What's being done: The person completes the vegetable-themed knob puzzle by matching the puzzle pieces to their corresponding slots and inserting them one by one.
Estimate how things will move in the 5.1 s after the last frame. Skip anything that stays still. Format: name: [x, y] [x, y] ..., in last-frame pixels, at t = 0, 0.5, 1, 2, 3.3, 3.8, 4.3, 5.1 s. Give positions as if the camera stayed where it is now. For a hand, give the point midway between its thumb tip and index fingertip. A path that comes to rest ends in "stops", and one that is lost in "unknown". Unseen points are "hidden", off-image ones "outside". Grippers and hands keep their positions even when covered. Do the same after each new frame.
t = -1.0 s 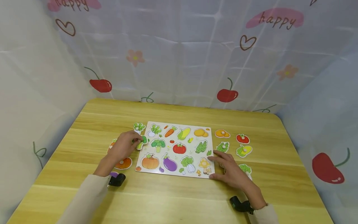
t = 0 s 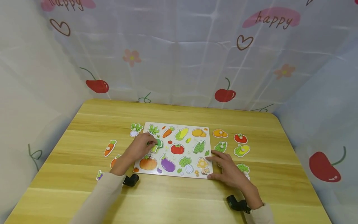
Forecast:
left hand: [158, 145] [159, 146] [160, 146] [159, 146] [142, 134] [136, 130] stops

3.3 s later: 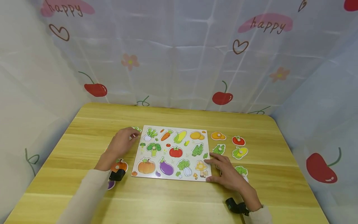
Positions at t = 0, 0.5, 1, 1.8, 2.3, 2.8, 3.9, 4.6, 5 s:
white radish puzzle piece: [136, 131] [136, 131] [135, 133] [135, 134] [136, 133] [140, 134] [150, 134] stops
left hand: [141, 137] [134, 133] [133, 133] [135, 134] [136, 134] [140, 134] [150, 135] stops

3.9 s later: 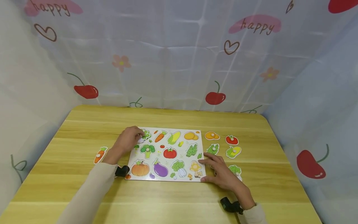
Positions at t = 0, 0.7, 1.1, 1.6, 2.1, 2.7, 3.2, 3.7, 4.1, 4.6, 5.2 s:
orange carrot puzzle piece: [101, 155] [101, 155] [101, 155] [101, 155] [101, 155] [101, 155] [100, 155] [101, 154] [107, 150] [116, 144] [135, 138]
left hand: [144, 137] [145, 137] [143, 136] [134, 137] [121, 144] [104, 151] [101, 156] [103, 155] [108, 151] [118, 147] [139, 139]

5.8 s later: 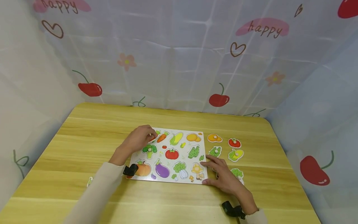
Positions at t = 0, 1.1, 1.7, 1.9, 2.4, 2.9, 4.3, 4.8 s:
orange carrot puzzle piece: [153, 136] [162, 136] stops
left hand: [156, 138] [165, 138] [163, 137] [160, 140] [146, 147] [123, 159] [115, 171] [116, 172]

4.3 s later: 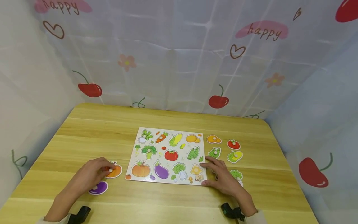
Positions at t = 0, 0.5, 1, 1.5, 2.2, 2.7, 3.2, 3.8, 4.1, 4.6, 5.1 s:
orange pumpkin puzzle piece: [112, 170] [113, 170] [123, 168] [134, 169] [141, 169] stops
left hand: [115, 172] [115, 172] [125, 169] [136, 169] [143, 171] [136, 168] [113, 174] [100, 184] [99, 186] [98, 192] [98, 191]

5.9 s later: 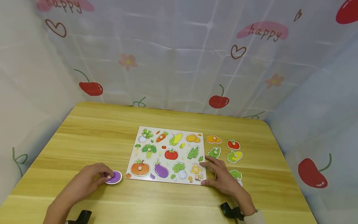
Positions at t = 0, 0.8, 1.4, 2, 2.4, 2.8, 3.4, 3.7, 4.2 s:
purple eggplant puzzle piece: [112, 177] [143, 172] [159, 171] stops
left hand: [113, 179] [145, 172] [160, 171] [163, 172] [157, 163] [136, 149] [135, 161] [134, 163] [135, 165]
right hand: [202, 173] [202, 173] [202, 173] [202, 173] [202, 173] [202, 173] [207, 166] [211, 160] [214, 156]

